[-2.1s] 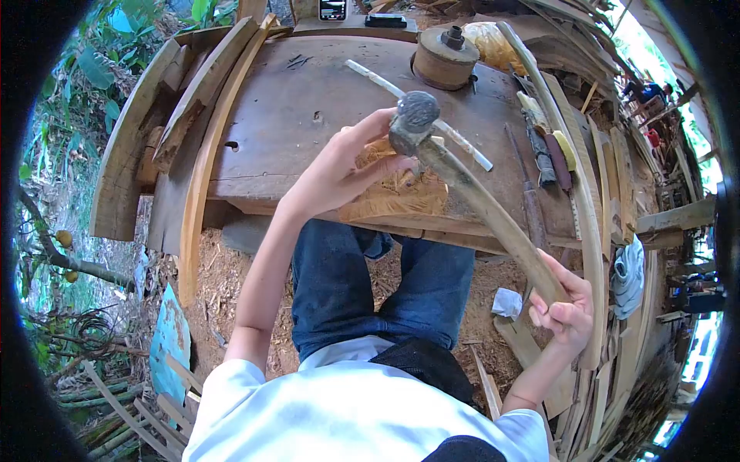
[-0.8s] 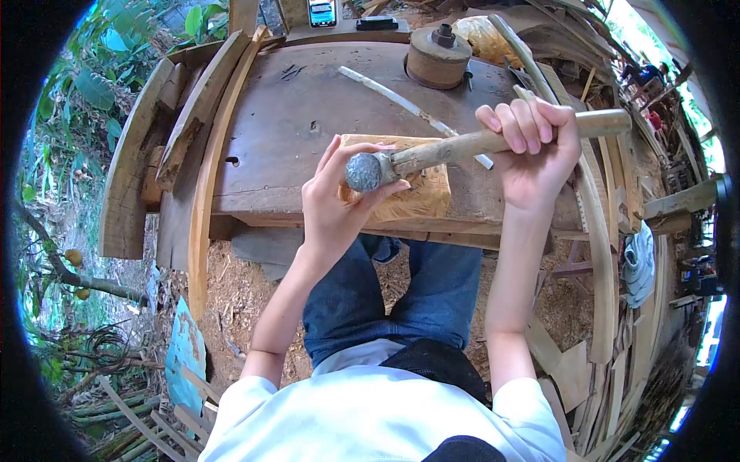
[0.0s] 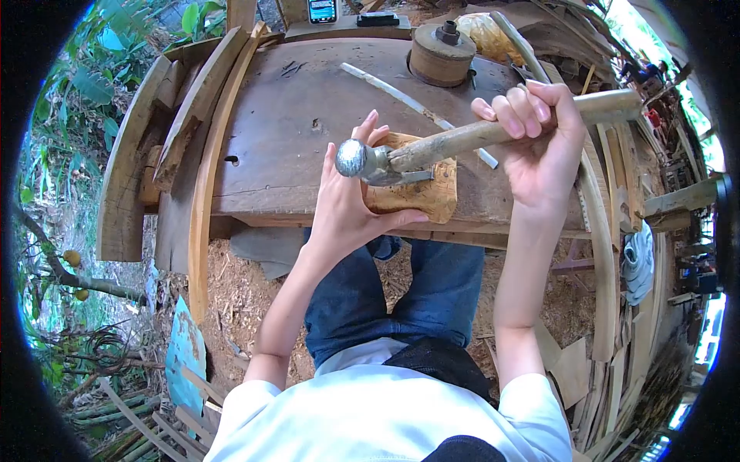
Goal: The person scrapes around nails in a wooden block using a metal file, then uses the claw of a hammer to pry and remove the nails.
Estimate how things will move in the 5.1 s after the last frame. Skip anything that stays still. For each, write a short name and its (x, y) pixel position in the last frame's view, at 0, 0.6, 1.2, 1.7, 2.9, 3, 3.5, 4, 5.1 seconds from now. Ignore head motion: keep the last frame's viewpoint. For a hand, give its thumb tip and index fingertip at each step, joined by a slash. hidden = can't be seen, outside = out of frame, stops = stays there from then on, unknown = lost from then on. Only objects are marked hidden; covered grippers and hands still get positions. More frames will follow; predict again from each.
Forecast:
claw hammer with wooden handle: (469, 137) (469, 133) (593, 226) (531, 156) (486, 180) stops
wooden block with nails: (407, 180) (408, 180) (407, 171) (382, 154) (387, 150) (388, 151) (387, 152) (376, 161) (361, 150)
metal file with dark handle: (538, 192) (538, 192) (538, 192) (538, 192) (538, 192) (538, 192) (554, 199) (498, 251) (452, 196)
left hand: (422, 222)/(378, 121) (422, 223)/(366, 116) (424, 210)/(360, 114) (401, 188)/(336, 111) (399, 186)/(347, 117) (401, 188)/(348, 117) (399, 187)/(350, 117) (367, 207)/(360, 116) (396, 205)/(311, 121)
right hand: (541, 82)/(552, 125) (542, 78)/(552, 116) (670, 273)/(648, 290) (535, 142)/(534, 159) (524, 235)/(508, 195) (561, 220)/(552, 191) (554, 229)/(560, 214) (528, 284)/(510, 247) (495, 244)/(477, 189)

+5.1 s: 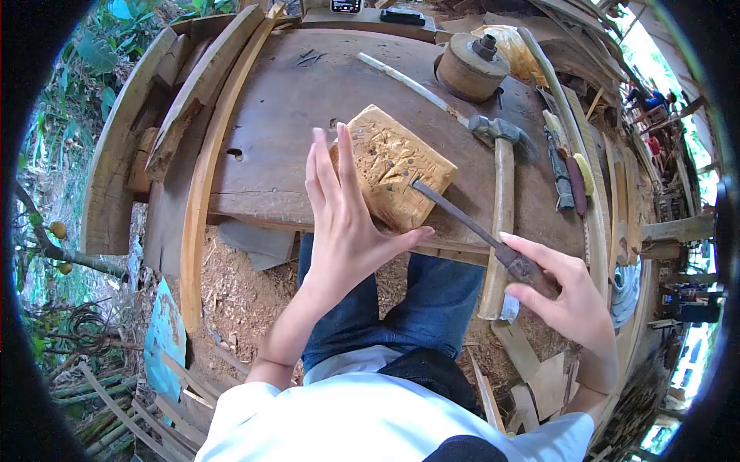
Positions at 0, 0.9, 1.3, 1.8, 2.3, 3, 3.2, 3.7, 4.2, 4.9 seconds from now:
wooden block with nails: (392, 167) (392, 166) (390, 166) (394, 167) (383, 162) stops
metal file with dark handle: (499, 247) (494, 248) (489, 249) (480, 260) (477, 251) (466, 255) (466, 254) (468, 255) (477, 248) (482, 237)
left hand: (415, 226)/(340, 127) (407, 225)/(347, 126) (404, 225)/(354, 121) (403, 224)/(356, 125) (398, 215)/(347, 122) (398, 212)/(339, 123) unknown
right hand: (516, 283)/(510, 229) (498, 278)/(494, 229) (494, 283)/(489, 233) (479, 290)/(478, 243) (473, 278)/(474, 232) (466, 283)/(467, 241) (469, 280)/(470, 240) (470, 280)/(469, 243) (468, 267)/(474, 236) (477, 254)/(492, 249)

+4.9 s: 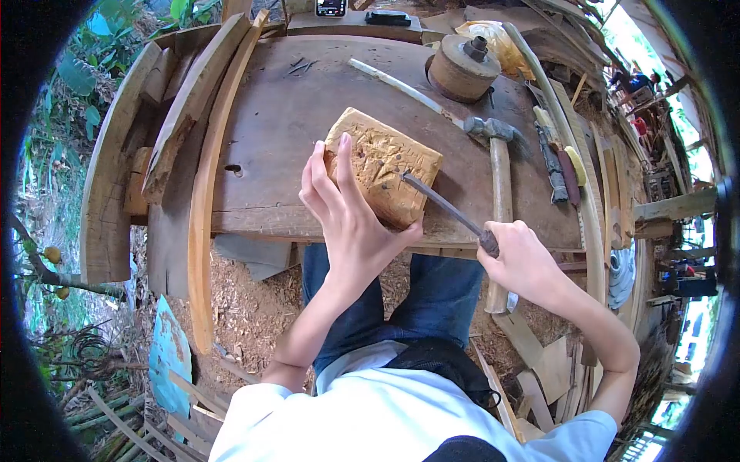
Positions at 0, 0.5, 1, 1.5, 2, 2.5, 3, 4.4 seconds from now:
metal file with dark handle: (483, 236) (485, 240) (466, 256) (457, 262) (456, 260) (461, 262) (457, 254) (456, 288)
right hand: (480, 251)/(493, 246) (475, 251)/(498, 251) (454, 269)/(475, 254) (442, 272)/(456, 283) (437, 275)/(452, 288) (440, 273)/(455, 287) (442, 262)/(463, 274) (429, 296)/(441, 307)

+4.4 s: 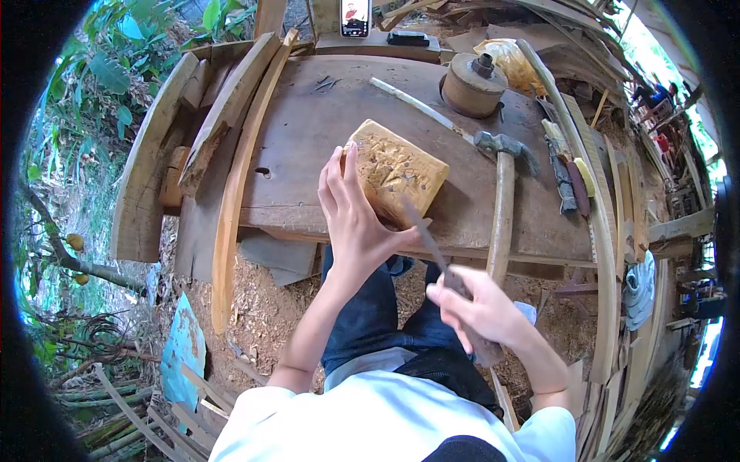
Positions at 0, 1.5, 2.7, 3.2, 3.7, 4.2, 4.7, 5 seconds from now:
claw hammer with wooden handle: (503, 215) (526, 217) (604, 185) (494, 132) (474, 114) (462, 110) (477, 112) (488, 119)
wooden block with nails: (393, 173) (411, 196) (422, 206) (414, 208) (412, 207) stops
metal file with dark handle: (447, 275) (556, 204) stops
left hand: (413, 225)/(354, 146) (438, 252)/(377, 194) (424, 255)/(389, 171) (430, 261)/(390, 174) (431, 260)/(390, 174) (425, 254)/(391, 174) (418, 250)/(389, 173) (416, 249)/(386, 172)
right hand: (430, 291)/(442, 304) (498, 288)/(518, 278) (617, 145)/(588, 181) (436, 73)/(475, 144) (415, 53)/(459, 117) (407, 57)/(442, 105) (431, 62)/(457, 111) (441, 77)/(454, 111)

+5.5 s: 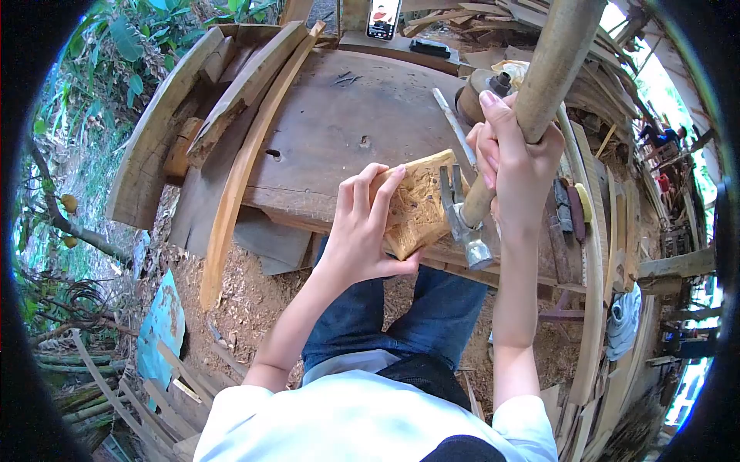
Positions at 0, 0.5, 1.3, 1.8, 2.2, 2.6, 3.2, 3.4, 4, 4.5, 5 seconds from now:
claw hammer with wooden handle: (515, 144) (488, 117) (459, 100) (457, 104) (456, 104) (453, 102) (482, 120) (519, 134) (477, 115) (474, 113) (496, 134)
wooden block with nails: (421, 202) (425, 203) (431, 194) (432, 191) (432, 190) (431, 193) (430, 197) (434, 199) stops
left hand: (415, 252)/(401, 169) (431, 251)/(407, 163) (443, 230)/(409, 143) (440, 231)/(416, 145) (440, 229)/(418, 148) unknown
right hand: (486, 93)/(483, 129) (456, 70)/(470, 108) (429, 57)/(439, 82) (429, 60)/(436, 86) (426, 62)/(437, 88) (422, 59)/(433, 85) (453, 66)/(460, 100) (496, 88)/(490, 118) (444, 69)/(452, 93) (446, 66)/(454, 94) (465, 89)/(475, 127)

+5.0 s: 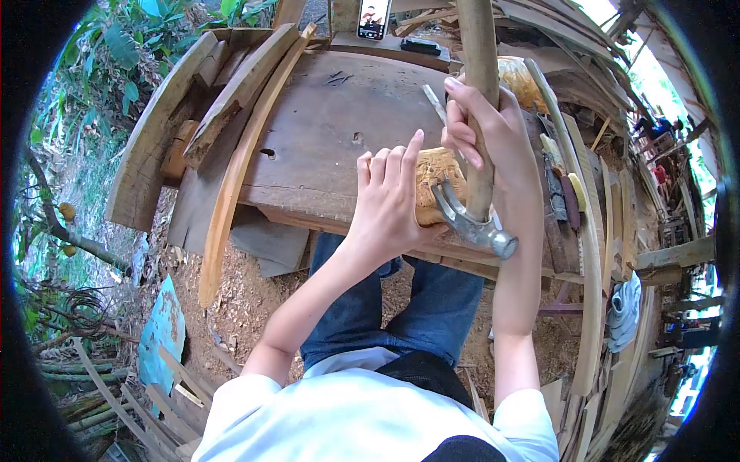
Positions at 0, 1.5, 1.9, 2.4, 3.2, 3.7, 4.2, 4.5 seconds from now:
claw hammer with wooden handle: (481, 121) (426, 169) (422, 186) (420, 172) (449, 138) (453, 125) (461, 113) (463, 113)
wooden block with nails: (428, 188) (429, 212) (423, 219) (430, 214) (431, 204) stops
left hand: (441, 224)/(416, 132) (428, 249)/(443, 176) (432, 251)/(445, 176) (430, 246)/(440, 170) (430, 241)/(427, 158) (429, 237)/(429, 161) (431, 234)/(435, 159) (432, 233)/(437, 161)
right hand: (449, 80)/(461, 116) (372, 187)/(382, 171) (374, 209)/(385, 194) (373, 183)/(380, 172) (409, 154)/(413, 157) (409, 139)/(418, 140) (421, 121)/(433, 135) (421, 121)/(431, 133)

